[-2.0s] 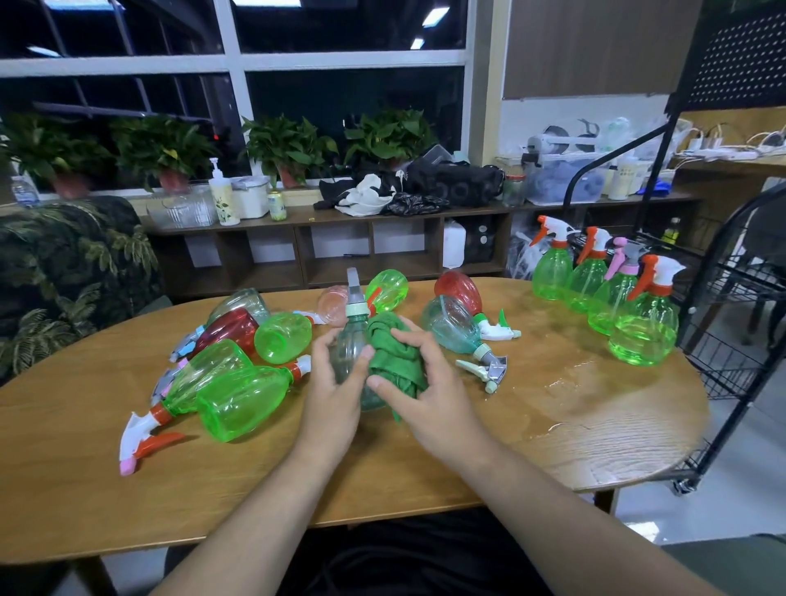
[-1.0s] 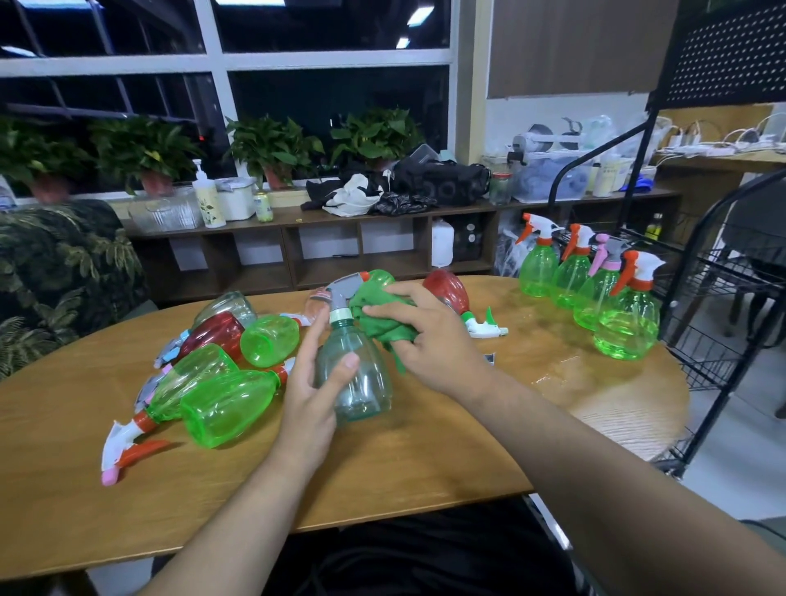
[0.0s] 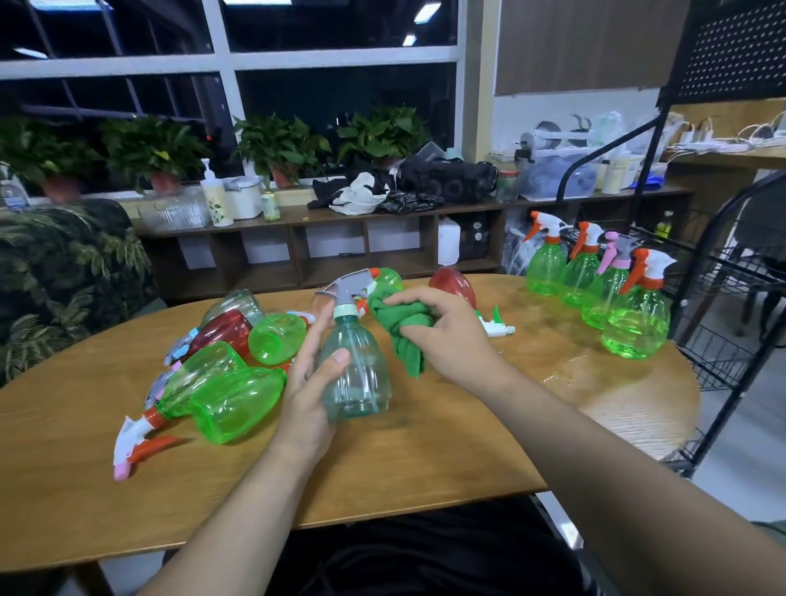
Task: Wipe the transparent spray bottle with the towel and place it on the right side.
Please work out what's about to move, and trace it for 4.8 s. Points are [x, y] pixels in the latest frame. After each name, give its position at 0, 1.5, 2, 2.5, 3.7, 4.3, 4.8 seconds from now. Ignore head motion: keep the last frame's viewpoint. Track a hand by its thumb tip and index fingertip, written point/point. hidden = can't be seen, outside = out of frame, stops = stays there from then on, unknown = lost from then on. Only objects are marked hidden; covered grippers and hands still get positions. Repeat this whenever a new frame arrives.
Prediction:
clear teal spray bottle: [356, 365] [503, 256] [500, 263] [498, 270] stops
clear teal spray bottle: [448, 326] [448, 326] [448, 326] [465, 287] [346, 326] [361, 348] [366, 358]
green towel: [403, 327] [556, 285] [542, 287] [517, 302] [405, 361] [419, 359] [405, 343]
left hand: [359, 350]/[333, 309] [518, 260]/[488, 244] [514, 267]/[480, 245] [431, 329]/[461, 298] [380, 359]/[340, 327] [394, 408]/[358, 328] [393, 403]/[370, 326]
right hand: [408, 327]/[390, 302] [563, 286]/[558, 259] [545, 287]/[541, 263] [520, 303]/[514, 275] [413, 372]/[401, 329] [423, 365]/[410, 328] [426, 362]/[390, 322]

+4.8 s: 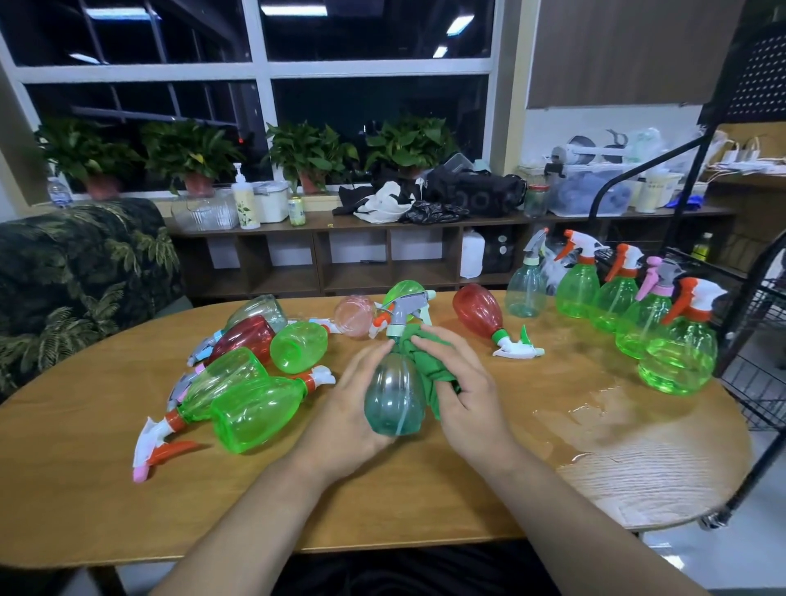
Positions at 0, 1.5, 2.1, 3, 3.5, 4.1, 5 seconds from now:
clear teal spray bottle: [394, 387] [404, 394] [387, 376] [408, 383] [408, 394] [362, 366] [415, 393]
green towel: [429, 364] [439, 375] [428, 376] [453, 381] [448, 378] [411, 384] [456, 384]
left hand: [413, 425]/[393, 343] [423, 432]/[399, 348] [423, 420]/[377, 338] [433, 441]/[396, 344] [435, 447]/[408, 349] [402, 399]/[353, 333] [439, 449]/[412, 350]
right hand: [450, 385]/[415, 341] [436, 382]/[422, 349] [429, 381]/[412, 361] [448, 368]/[441, 343] [437, 373]/[431, 350] [412, 401]/[396, 385] [445, 369]/[437, 350]

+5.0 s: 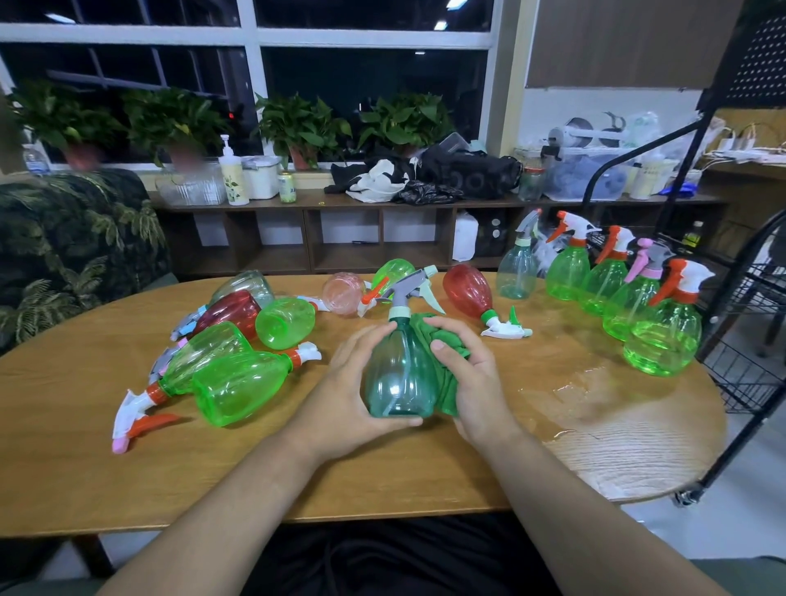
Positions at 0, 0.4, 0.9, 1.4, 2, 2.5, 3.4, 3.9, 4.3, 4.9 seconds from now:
clear teal spray bottle: [400, 369] [378, 358] [361, 349] [400, 369] [380, 360] [375, 360] [400, 376] [355, 350] [386, 370] [401, 376]
green towel: [442, 360] [421, 359] [404, 354] [442, 366] [421, 361] [414, 357] [442, 370] [396, 364] [426, 362] [440, 368]
left hand: [422, 424]/[398, 326] [415, 401]/[375, 315] [401, 387]/[356, 312] [425, 423]/[396, 328] [414, 404]/[376, 318] [411, 402]/[372, 319] [425, 428]/[397, 329] [395, 387]/[350, 313] [420, 418]/[388, 325] [425, 429]/[399, 329]
right hand: [431, 345]/[423, 326] [413, 361]/[400, 344] [403, 370]/[386, 353] [431, 345]/[421, 325] [413, 360]/[400, 343] [410, 364]/[395, 347] [429, 349]/[419, 333] [399, 381]/[380, 366] [421, 359]/[406, 340] [431, 352]/[421, 336]

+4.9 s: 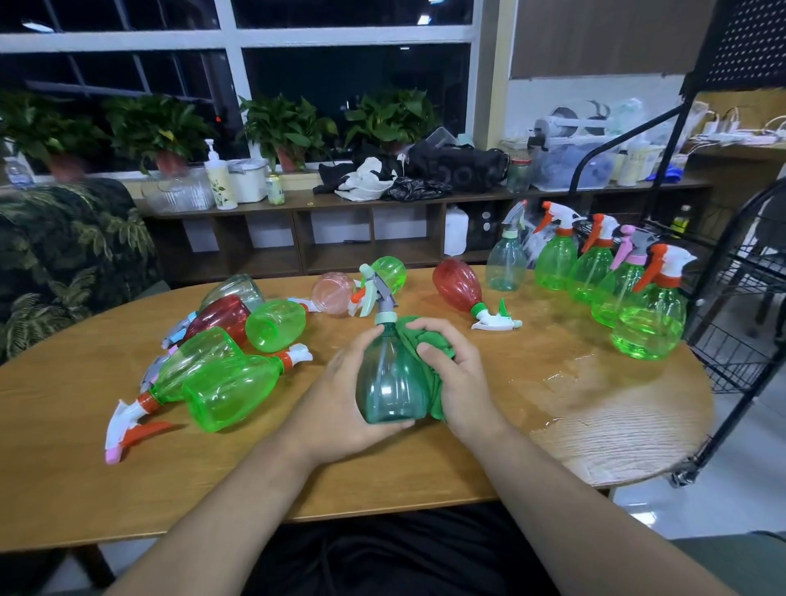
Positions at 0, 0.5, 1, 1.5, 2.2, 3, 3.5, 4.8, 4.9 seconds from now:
clear teal spray bottle: [391, 372] [348, 352] [363, 356] [393, 370] [354, 353] [388, 377] [390, 369] [377, 362] [383, 366]
green towel: [429, 362] [388, 361] [410, 367] [433, 360] [393, 356] [423, 355] [428, 358] [417, 356] [425, 359]
left hand: [416, 423]/[386, 326] [385, 385]/[342, 315] [399, 396]/[357, 316] [417, 423]/[388, 325] [395, 386]/[349, 317] [416, 427]/[386, 331] [414, 423]/[385, 325] [411, 407]/[373, 319] [412, 416]/[381, 324]
right hand: [419, 348]/[408, 332] [388, 379]/[368, 365] [401, 357]/[385, 337] [419, 342]/[407, 319] [391, 373]/[373, 352] [413, 345]/[402, 322] [419, 346]/[409, 322] [410, 347]/[397, 321] [413, 345]/[402, 320]

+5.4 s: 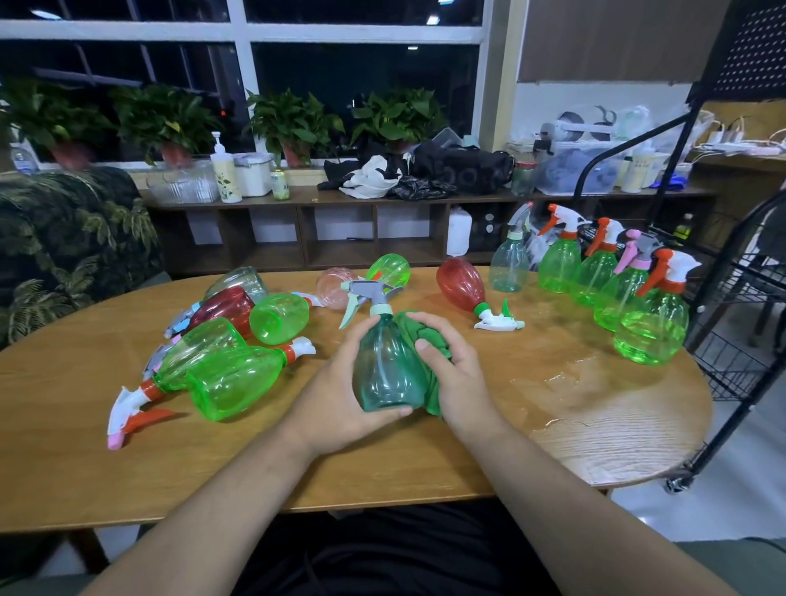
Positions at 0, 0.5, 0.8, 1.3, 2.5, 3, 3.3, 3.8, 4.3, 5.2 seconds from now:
clear teal spray bottle: [387, 361] [342, 340] [357, 345] [395, 363] [385, 367] [398, 368] [391, 364] [351, 339] [398, 364] [360, 346]
green towel: [425, 353] [379, 364] [403, 358] [436, 356] [419, 353] [434, 357] [427, 346] [399, 353] [437, 357] [414, 364]
left hand: [412, 413]/[385, 318] [380, 374]/[343, 304] [397, 381]/[352, 306] [417, 414]/[390, 317] [414, 417]/[386, 323] [418, 420]/[392, 324] [417, 412]/[387, 318] [392, 373]/[344, 304] [422, 417]/[393, 320] [396, 373]/[354, 305]
right hand: [416, 341]/[405, 318] [383, 378]/[360, 365] [402, 357]/[385, 336] [426, 340]/[413, 314] [414, 352]/[397, 327] [427, 343]/[417, 315] [421, 347]/[408, 320] [399, 368]/[383, 341] [428, 341]/[413, 313] [408, 358]/[395, 328]

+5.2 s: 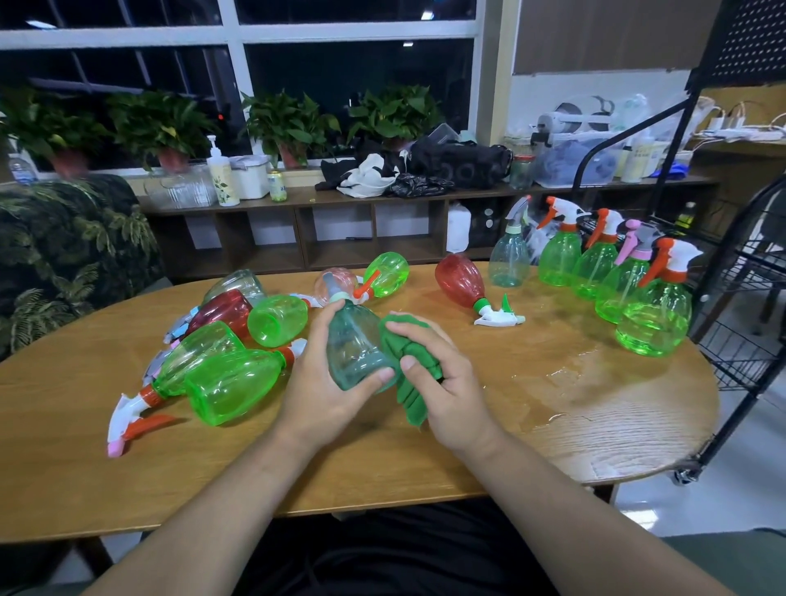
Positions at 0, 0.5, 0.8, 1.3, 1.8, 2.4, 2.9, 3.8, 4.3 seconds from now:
clear teal spray bottle: [357, 345] [387, 365] [378, 355] [366, 341] [357, 318] [368, 331] [392, 319] [385, 351] [378, 341]
green towel: [413, 362] [429, 363] [424, 365] [421, 359] [412, 344] [429, 350] [431, 359] [387, 268] [397, 277]
left hand: [395, 372]/[351, 304] [410, 406]/[379, 317] [408, 392]/[370, 310] [372, 328]/[352, 303] [353, 295]/[331, 298] [383, 339]/[364, 295] [422, 326]/[369, 268] [413, 360]/[356, 289] [400, 345]/[345, 280]
right hand: [406, 356]/[392, 326] [418, 338]/[406, 312] [415, 347]/[400, 321] [411, 340]/[405, 308] [404, 347]/[398, 308] [434, 324]/[427, 297] [431, 327]/[420, 303] [388, 283]/[377, 249] [403, 291]/[382, 267]

